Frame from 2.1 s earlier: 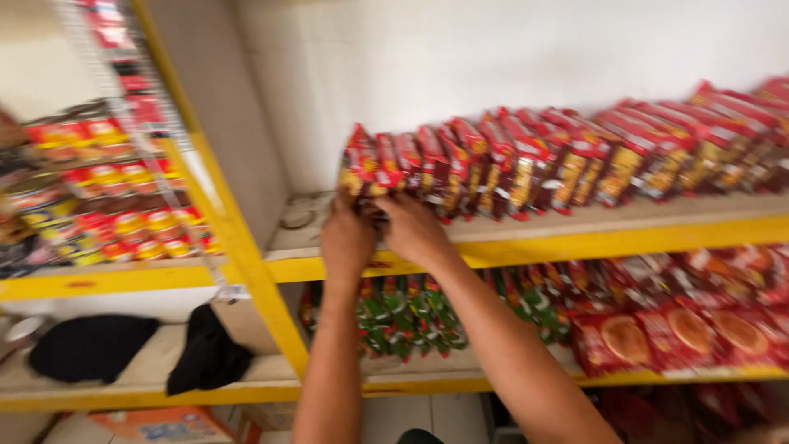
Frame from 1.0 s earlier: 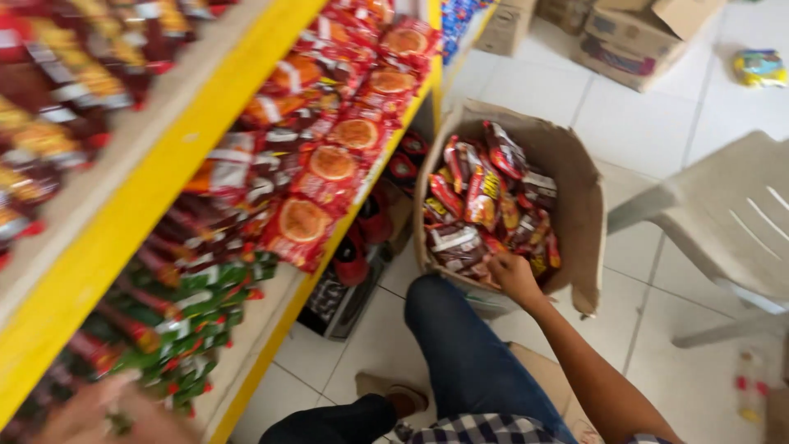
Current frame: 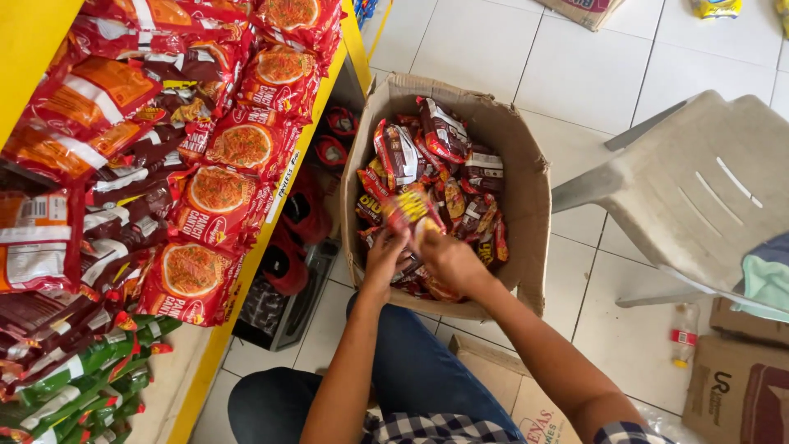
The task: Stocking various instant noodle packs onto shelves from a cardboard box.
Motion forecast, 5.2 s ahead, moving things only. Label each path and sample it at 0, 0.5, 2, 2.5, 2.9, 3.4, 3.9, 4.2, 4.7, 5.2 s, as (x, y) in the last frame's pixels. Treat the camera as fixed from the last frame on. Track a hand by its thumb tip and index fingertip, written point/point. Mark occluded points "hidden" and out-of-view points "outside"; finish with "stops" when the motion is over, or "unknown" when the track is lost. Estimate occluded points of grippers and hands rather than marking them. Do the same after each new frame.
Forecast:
red and maroon Xtra Big noodle pack: (413, 217) (375, 228) (407, 255) (405, 256) (400, 270) outside outside outside hidden hidden
red and maroon Xtra Big noodle pack: hidden hidden (469, 227) (471, 234) (470, 237) (212, 389) hidden outside outside outside
left hand: (400, 233)/(400, 234) (376, 243)/(372, 233) (396, 255)/(388, 244) (394, 252)/(385, 241) (382, 270)/(387, 256) outside outside outside unknown
right hand: (427, 249)/(426, 244) (402, 261)/(409, 227) (483, 217)/(481, 206) (473, 244)/(481, 228) (474, 256)/(487, 242) (254, 388)/(238, 360) unknown

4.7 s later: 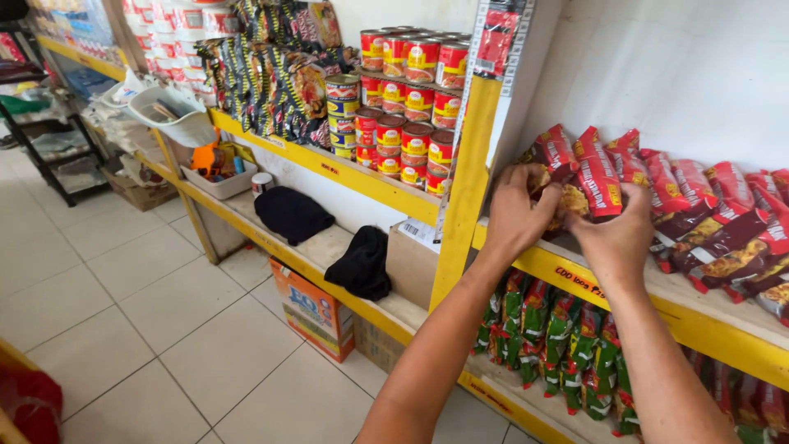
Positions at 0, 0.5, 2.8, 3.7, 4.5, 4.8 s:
left hand: (550, 182)/(538, 172) (548, 203)/(542, 189) unknown
right hand: (572, 205)/(612, 187) (569, 214)/(578, 203) outside outside outside outside

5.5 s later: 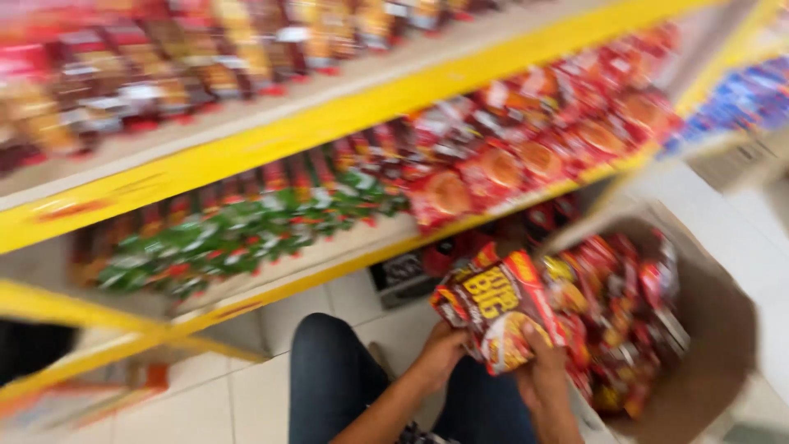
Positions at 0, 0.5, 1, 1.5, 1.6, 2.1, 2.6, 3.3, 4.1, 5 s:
open cardboard box of noodle packs: (641, 327) (641, 327) (641, 327) (641, 327) (641, 327) (641, 327) (641, 327) (641, 327) (641, 327) (691, 297)
red and maroon Xtra Big noodle pack: (456, 303) (187, 275) outside outside outside outside outside outside hidden hidden
red and maroon Xtra Big noodle pack: (507, 311) (265, 235) outside outside outside outside outside outside hidden hidden
left hand: (468, 332)/(474, 310) (214, 279)/(223, 253) outside outside outside outside outside outside (356, 244)/(354, 245) (562, 300)/(547, 277)
right hand: (527, 323)/(525, 305) (302, 249)/(306, 212) outside outside outside outside outside outside (630, 326)/(632, 324) (665, 423)/(642, 417)

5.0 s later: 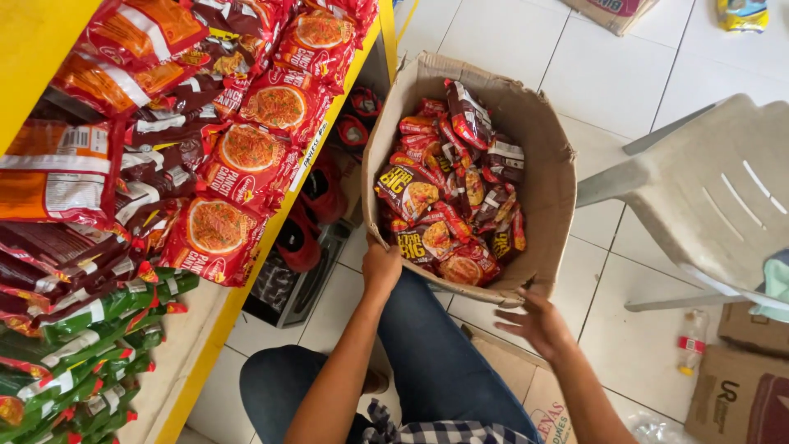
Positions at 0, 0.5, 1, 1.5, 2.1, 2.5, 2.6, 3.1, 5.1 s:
open cardboard box of noodle packs: (469, 181) (465, 155) (457, 139) (475, 77) stops
red and maroon Xtra Big noodle pack: (407, 189) (407, 189) (407, 189) (431, 160) (456, 150) outside outside outside hidden
red and maroon Xtra Big noodle pack: (425, 241) (425, 241) (425, 241) (447, 214) (456, 206) (435, 105) (389, 16) outside hidden
left hand: (393, 246)/(372, 229) (384, 193)/(376, 194) (392, 191)/(361, 172) (428, 207)/(419, 206) (441, 197)/(421, 180) (401, 104)/(391, 74) (325, 23)/outside outside outside
right hand: (524, 290)/(512, 288) (497, 247)/(487, 242) (483, 192)/(498, 215) (432, 165)/(460, 152) (469, 144)/(471, 124) outside outside outside unknown

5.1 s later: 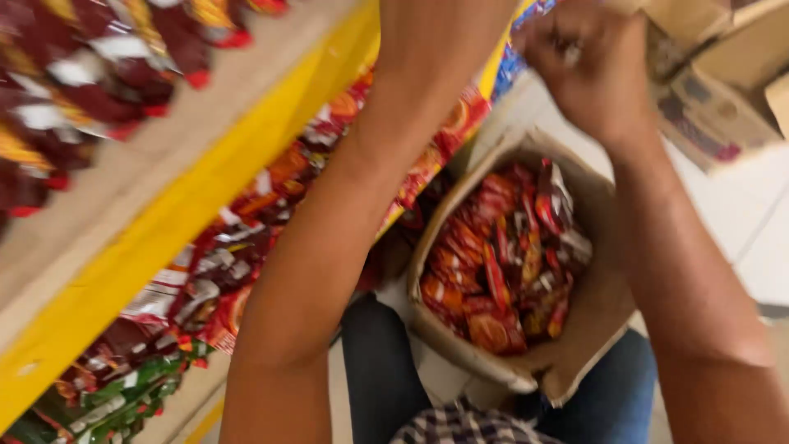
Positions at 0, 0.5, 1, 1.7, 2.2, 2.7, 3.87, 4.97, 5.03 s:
red and maroon Xtra Big noodle pack: (496, 276) (496, 276) (504, 253) (481, 246) (491, 239) (471, 245) outside outside outside
red and maroon Xtra Big noodle pack: hidden hidden hidden hidden hidden (507, 308) outside outside outside
left hand: (493, 29)/(488, 24) (463, 272)/(457, 274) (479, 264)/(470, 271) (462, 261)/(452, 247) (466, 257)/(457, 237) (461, 260)/(444, 246) outside outside outside

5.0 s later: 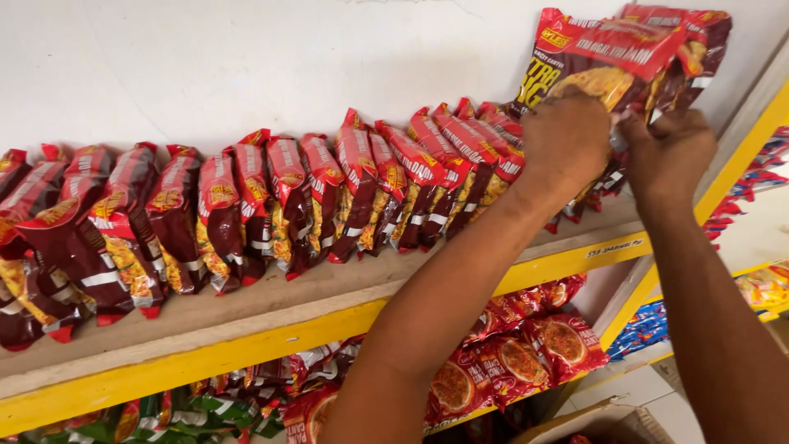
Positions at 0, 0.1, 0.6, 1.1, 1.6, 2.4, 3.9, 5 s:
red and maroon Xtra Big noodle pack: (598, 72) (596, 72) (564, 95) hidden hidden hidden hidden hidden
red and maroon Xtra Big noodle pack: (663, 84) (665, 84) (642, 102) hidden hidden hidden hidden hidden
left hand: (600, 123)/(579, 119) (607, 120)/(578, 119) (599, 115)/(572, 114) (684, 427)/(697, 410) outside outside outside outside
right hand: (633, 135)/(645, 136) (626, 125)/(643, 138) (626, 137)/(634, 142) outside outside outside outside outside

